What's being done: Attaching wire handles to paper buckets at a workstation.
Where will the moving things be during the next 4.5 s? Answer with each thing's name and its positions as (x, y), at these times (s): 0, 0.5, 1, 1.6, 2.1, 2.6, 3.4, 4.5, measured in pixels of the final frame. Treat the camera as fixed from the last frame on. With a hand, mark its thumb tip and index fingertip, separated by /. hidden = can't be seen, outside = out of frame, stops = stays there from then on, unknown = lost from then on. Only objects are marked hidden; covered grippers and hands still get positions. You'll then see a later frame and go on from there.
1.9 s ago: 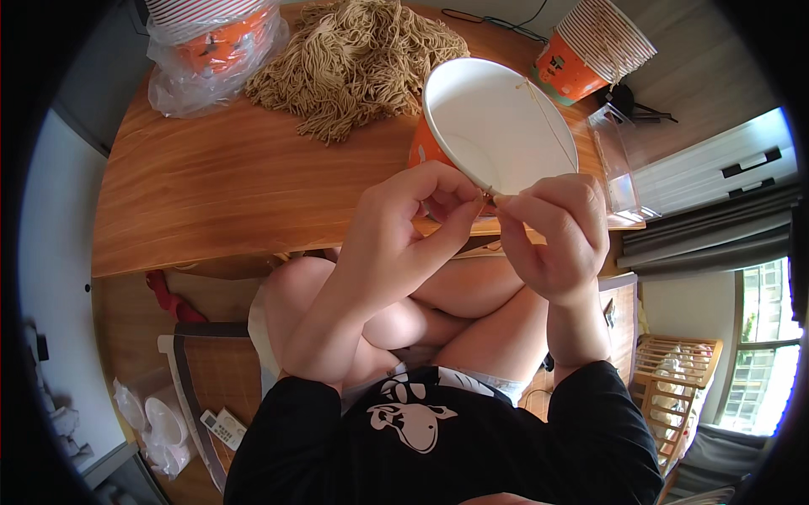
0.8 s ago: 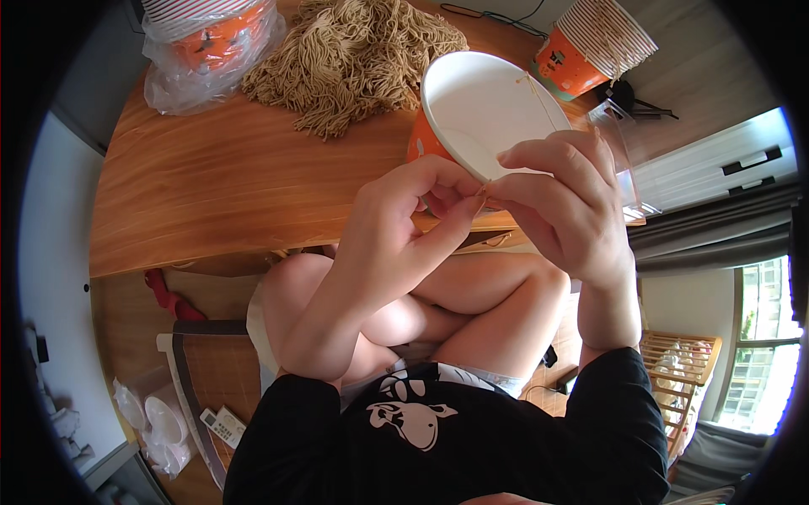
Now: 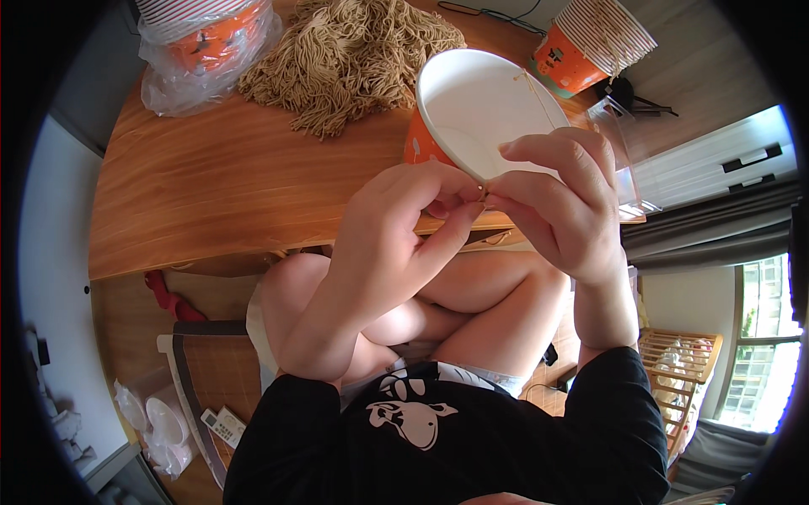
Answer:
left hand: (463, 207)/(469, 193) (465, 203)/(466, 189) (467, 204)/(466, 191) (465, 207)/(463, 192) (457, 204)/(459, 192) (450, 190)/(465, 187) (468, 200)/(467, 186) (470, 195)/(471, 178)

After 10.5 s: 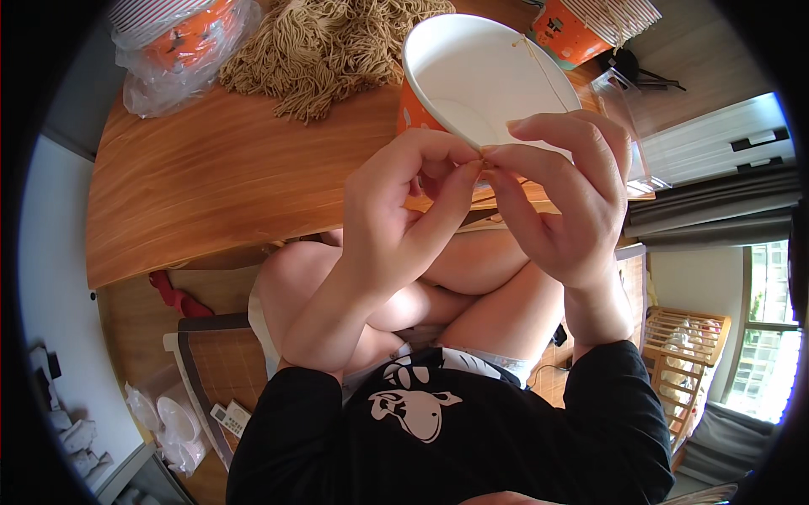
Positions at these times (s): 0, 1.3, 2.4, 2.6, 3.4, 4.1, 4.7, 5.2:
left hand: (466, 171)/(468, 160) (473, 174)/(468, 162) (469, 172)/(465, 161) (469, 170)/(462, 159) (472, 176)/(474, 158) (481, 190)/(486, 169) (489, 194)/(485, 176) (506, 189)/(489, 161)

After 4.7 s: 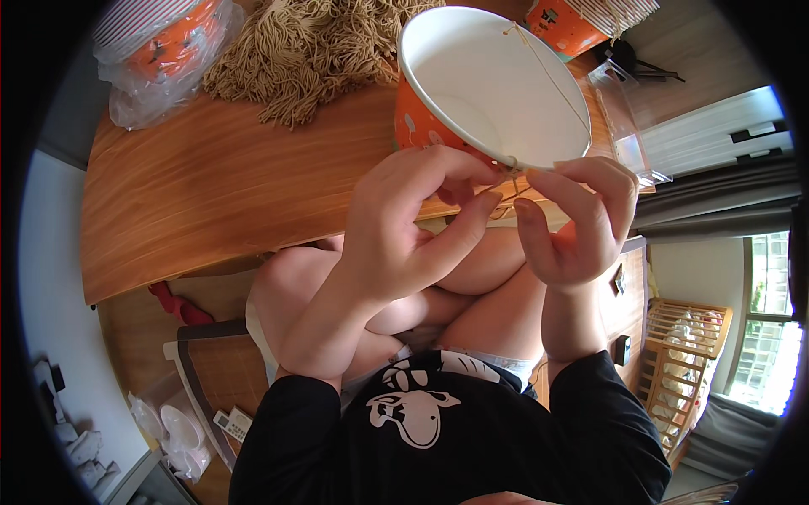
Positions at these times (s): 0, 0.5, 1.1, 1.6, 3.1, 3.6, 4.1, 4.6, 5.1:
left hand: (484, 198)/(479, 179) (503, 193)/(484, 164) (493, 190)/(494, 173) (490, 191)/(489, 174) (483, 187)/(489, 179) (478, 180)/(487, 172) (482, 188)/(488, 174) (498, 199)/(505, 175) (493, 201)/(507, 173)
right hand: (524, 193)/(539, 173) (528, 191)/(537, 172) (529, 180)/(525, 161) (518, 179)/(518, 161) (518, 180)/(521, 163) (522, 181)/(529, 172) (524, 182)/(535, 174) (514, 189)/(531, 181) (509, 193)/(518, 186)

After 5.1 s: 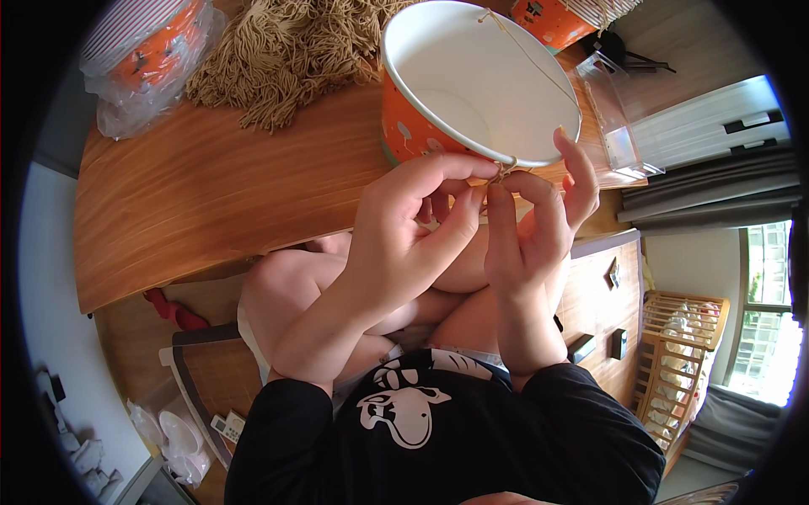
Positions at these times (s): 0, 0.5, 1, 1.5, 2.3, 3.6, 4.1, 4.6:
orange paper bucket with white interior: (479, 88) (483, 89) (477, 87) (475, 87) (474, 88) (484, 88) (501, 94) (517, 106)
tan string handle: (538, 71) (542, 73) (540, 71) (537, 70) (539, 71) (545, 71) (562, 87) (576, 104)
left hand: (473, 199)/(487, 169) (471, 196)/(484, 170) (474, 196)/(476, 183) (464, 189)/(468, 175) (465, 196)/(476, 179) (473, 187)/(483, 174) (480, 177)/(484, 165) (476, 183)/(470, 178)
right hand: (491, 189)/(500, 182) (496, 193)/(502, 185) (493, 179)/(505, 172) (492, 186)/(502, 176) (489, 188)/(506, 179) (491, 191)/(497, 181) (485, 198)/(496, 184) (487, 208)/(493, 202)

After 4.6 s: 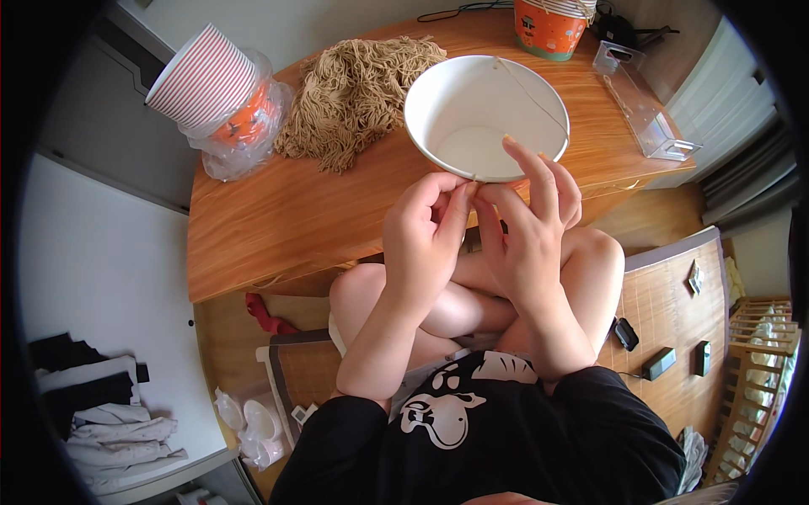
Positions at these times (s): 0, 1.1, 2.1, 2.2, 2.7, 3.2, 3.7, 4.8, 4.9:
orange paper bucket with white interior: (487, 121) (492, 126) (491, 133) (490, 134) (485, 130) (470, 130) (468, 137) (469, 148) (469, 148)
tan string handle: (535, 102) (544, 109) (544, 110) (543, 111) (535, 105) (504, 82) (484, 194) stops
left hand: (467, 187)/(467, 185) (465, 186)/(467, 186) (454, 197)/(482, 196) (456, 191)/(483, 193) (467, 187)/(482, 196) (477, 187)/(487, 199) (466, 188)/(484, 201) (475, 198)/(463, 192) (475, 199)/(463, 192)
right hand: (485, 206)/(483, 199) (478, 203)/(485, 201) (485, 220)/(490, 222) (485, 224)/(488, 227) (513, 225)/(513, 205) (505, 175)/(493, 166) (499, 187)/(496, 171) (492, 192)/(485, 173) (493, 193)/(486, 174)

